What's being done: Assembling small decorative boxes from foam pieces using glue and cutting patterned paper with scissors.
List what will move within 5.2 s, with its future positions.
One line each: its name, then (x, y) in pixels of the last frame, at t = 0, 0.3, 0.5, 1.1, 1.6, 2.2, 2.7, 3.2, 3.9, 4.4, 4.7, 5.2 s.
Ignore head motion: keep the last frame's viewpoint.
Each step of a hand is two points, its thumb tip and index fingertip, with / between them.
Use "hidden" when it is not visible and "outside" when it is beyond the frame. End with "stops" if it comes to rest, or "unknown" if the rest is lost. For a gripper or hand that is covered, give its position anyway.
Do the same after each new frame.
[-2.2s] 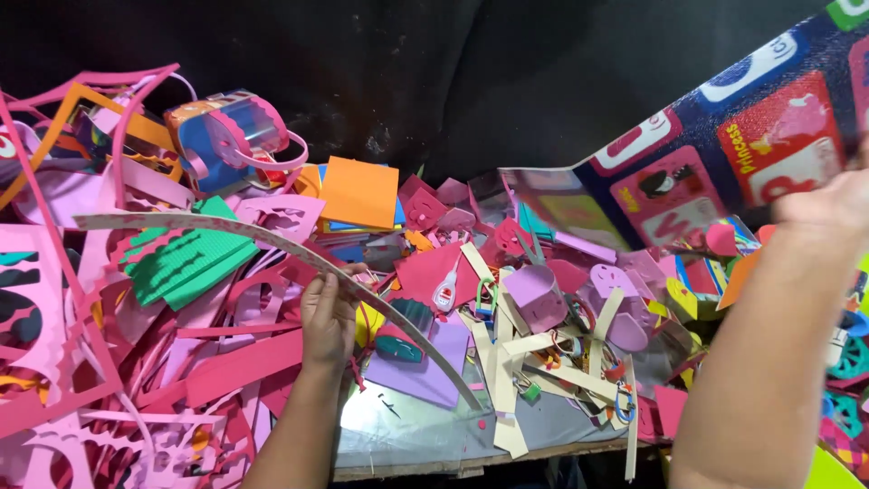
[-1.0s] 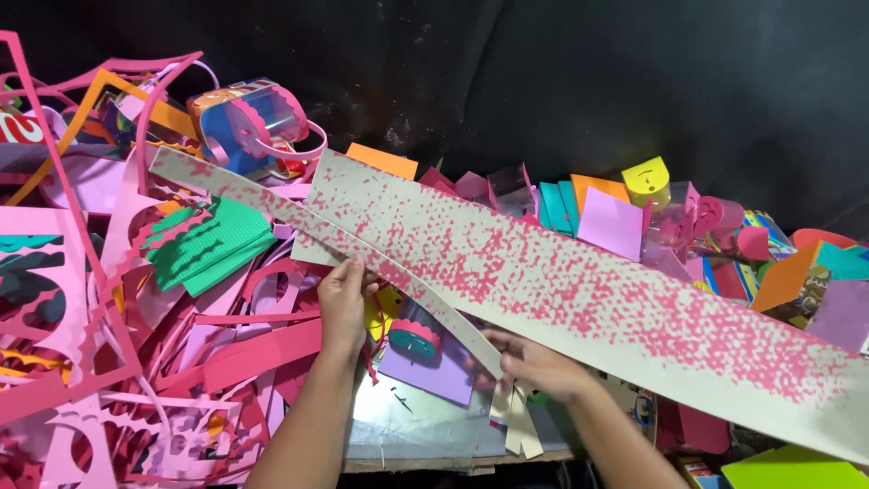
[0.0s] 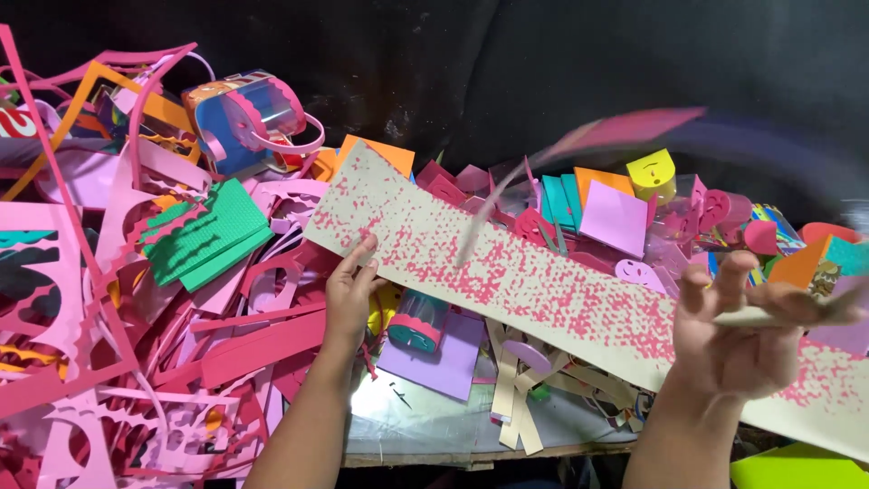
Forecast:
wide pink-speckled patterned sheet: (577, 302) (579, 307) (575, 312) (558, 296) (537, 244) (503, 226) (500, 229) (493, 234) (477, 234) (463, 229) (468, 229) (476, 226)
narrow navy printed strip with speckled back: (679, 120) (472, 173) (440, 247) (443, 274) (433, 250) (424, 240) (417, 246) (411, 248) (397, 252) (390, 250) (396, 250) (405, 247)
left hand: (375, 262)/(373, 237) (328, 255)/(370, 234) (347, 258)/(367, 236) (346, 245)/(316, 267) (326, 247)/(283, 239) (303, 244)/(235, 239) (293, 248)/(245, 242) (286, 250)/(243, 245) (266, 253)/(221, 250) (247, 252)/(204, 247) (246, 254)/(205, 245) (254, 248)/(216, 241)
right hand: (773, 323)/(802, 312) (579, 297)/(559, 271) (594, 313)/(567, 298) (602, 333)/(580, 321) (628, 281)/(606, 254) (574, 278)/(557, 236) (551, 284)/(549, 257) (554, 275)/(554, 255) (562, 267)/(555, 264) (581, 256)/(573, 259) (592, 252)/(581, 257) (597, 247)/(588, 254)

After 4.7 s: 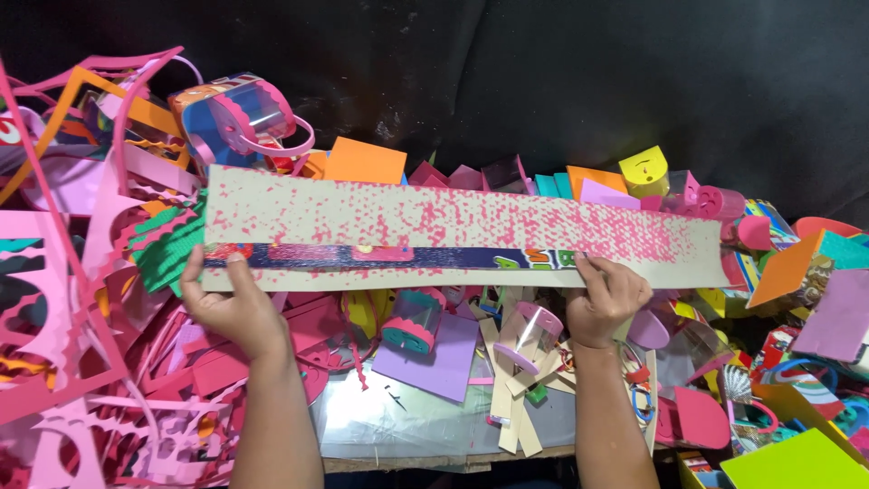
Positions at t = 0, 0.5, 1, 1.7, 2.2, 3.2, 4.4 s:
wide pink-speckled patterned sheet: (462, 234) (470, 230) (341, 207) (305, 216) (345, 193) (290, 197) (322, 194)
narrow navy printed strip with speckled back: (390, 255) (399, 252) (260, 232) (236, 259) (207, 263) (188, 279) (180, 283)
grey-handled scissors: hidden hidden hidden (570, 294) (608, 266) (491, 322) (459, 290)
left hand: (238, 260)/(196, 252) (246, 254)/(208, 248) (450, 241)/(431, 242) (403, 251)/(385, 242) (380, 241)/(365, 232) (372, 236)/(375, 240) (364, 237)/(365, 234)
right hand: (586, 255)/(576, 260) (592, 250)/(583, 257) (502, 231)/(492, 226) (564, 325)/(583, 310) (599, 303)/(633, 282) (522, 370)/(487, 338) (468, 324)/(438, 310)

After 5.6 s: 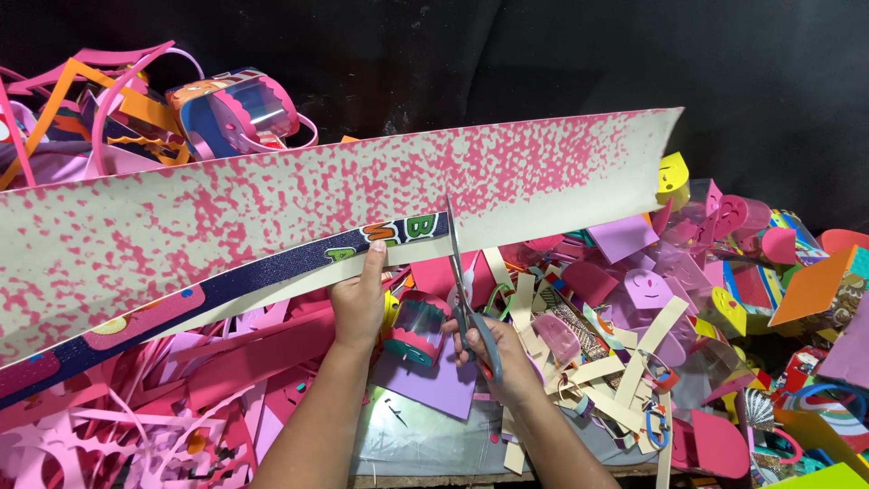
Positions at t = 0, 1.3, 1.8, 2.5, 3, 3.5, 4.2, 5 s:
wide pink-speckled patterned sheet: (333, 206) (332, 217) (322, 217) (296, 228) (224, 222) (216, 180) (195, 175) (228, 166)
narrow navy printed strip with speckled back: (190, 296) (210, 299) (212, 302) (228, 292) (217, 280) (218, 223) (199, 222) (230, 176)
grey-handled scissors: (462, 299) (471, 283) (472, 283) (483, 262) (481, 257) (571, 236) (685, 203) (416, 243)
short pink-speckled sheet offcut: hidden hidden hidden hidden (556, 232) (537, 256) (570, 219) (699, 305)
left hand: (379, 248)/(380, 242) (397, 276)/(393, 268) (400, 268)/(395, 258) (414, 279)/(412, 272) (402, 270)/(396, 272) (407, 252)/(402, 262) (404, 250)/(400, 259) (423, 269)/(413, 268)
right hand: (465, 328)/(445, 329) (460, 316)/(449, 312) (457, 317)/(451, 317) (467, 293)/(457, 301) (473, 288)/(456, 297) (530, 279)/(548, 263) (635, 226)/(644, 230) (456, 283)/(464, 249)

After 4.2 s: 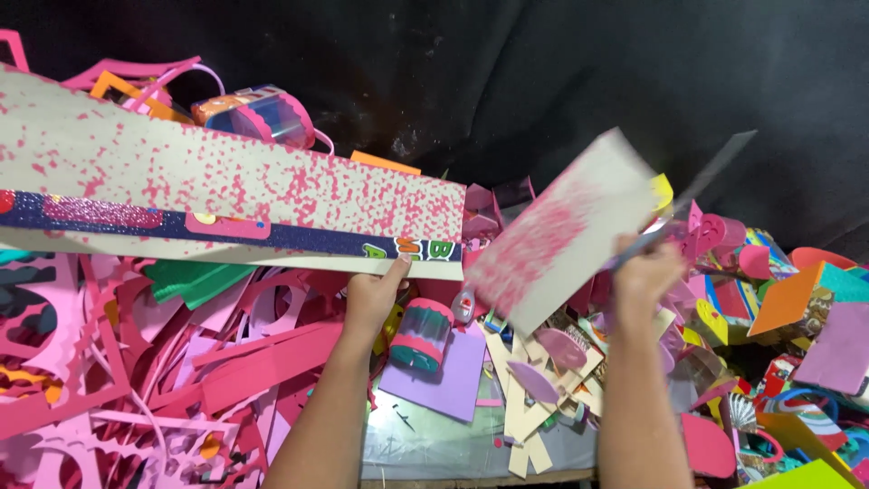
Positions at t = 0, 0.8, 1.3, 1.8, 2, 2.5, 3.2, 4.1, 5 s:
wide pink-speckled patterned sheet: (210, 183) (244, 175) (234, 143) (347, 133) (392, 137) (346, 106) (322, 110) (328, 120) (338, 120)
narrow navy printed strip with speckled back: (224, 227) (254, 184) (565, 185) (559, 257) stops
grey-handled scissors: (668, 217) (421, 251) (664, 254) (522, 255) (514, 247) (509, 257) (464, 309) (451, 329) (452, 325)
short pink-speckled sheet offcut: (563, 231) (682, 310) stops
left hand: (410, 258)/(405, 267) (428, 276)/(417, 276) (396, 266)/(389, 255) (413, 291)/(398, 247) (392, 261)/(377, 233) (353, 240)/(315, 200) (327, 241)/(278, 204) (343, 250)/(294, 215) (349, 255)/(299, 225)
right hand: (623, 238)/(631, 242) (459, 290)/(466, 257) (645, 291)/(652, 285) (494, 287)/(502, 274) (468, 280)/(481, 282) (466, 292)/(444, 292) (461, 340)/(449, 345) (442, 359)/(446, 361) (446, 354)/(445, 360)

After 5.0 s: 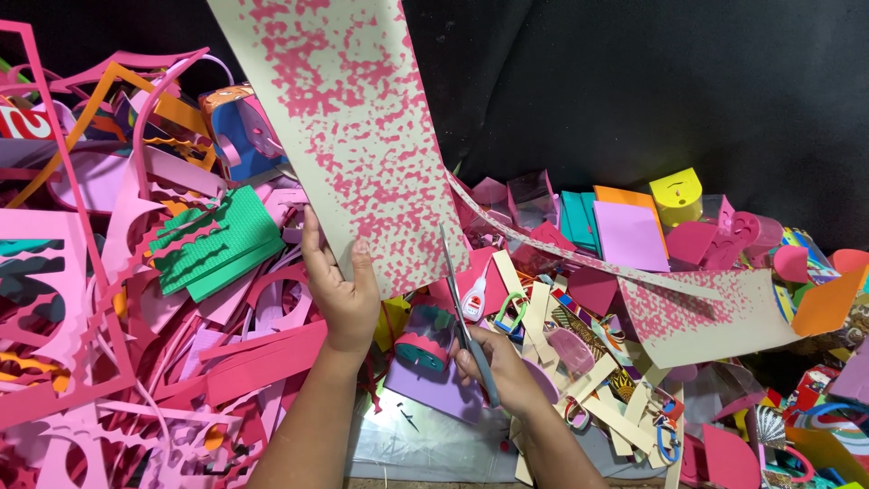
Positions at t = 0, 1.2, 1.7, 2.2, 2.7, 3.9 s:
wide pink-speckled patterned sheet: (346, 109) (351, 105) (353, 106) (349, 103) (410, 114) (414, 131)
grey-handled scissors: (462, 322) (464, 322) (463, 322) (464, 318) (484, 311) (484, 308)
left hand: (356, 247)/(306, 216) (364, 251)/(315, 222) (364, 250)/(316, 220) (362, 249)/(312, 218) (398, 262)/(359, 226) (389, 248)/(385, 238)
right hand: (455, 351)/(454, 357) (458, 355)/(455, 358) (461, 350)/(461, 364) (456, 354)/(470, 371) (475, 341)/(468, 352) (474, 333)/(481, 361)

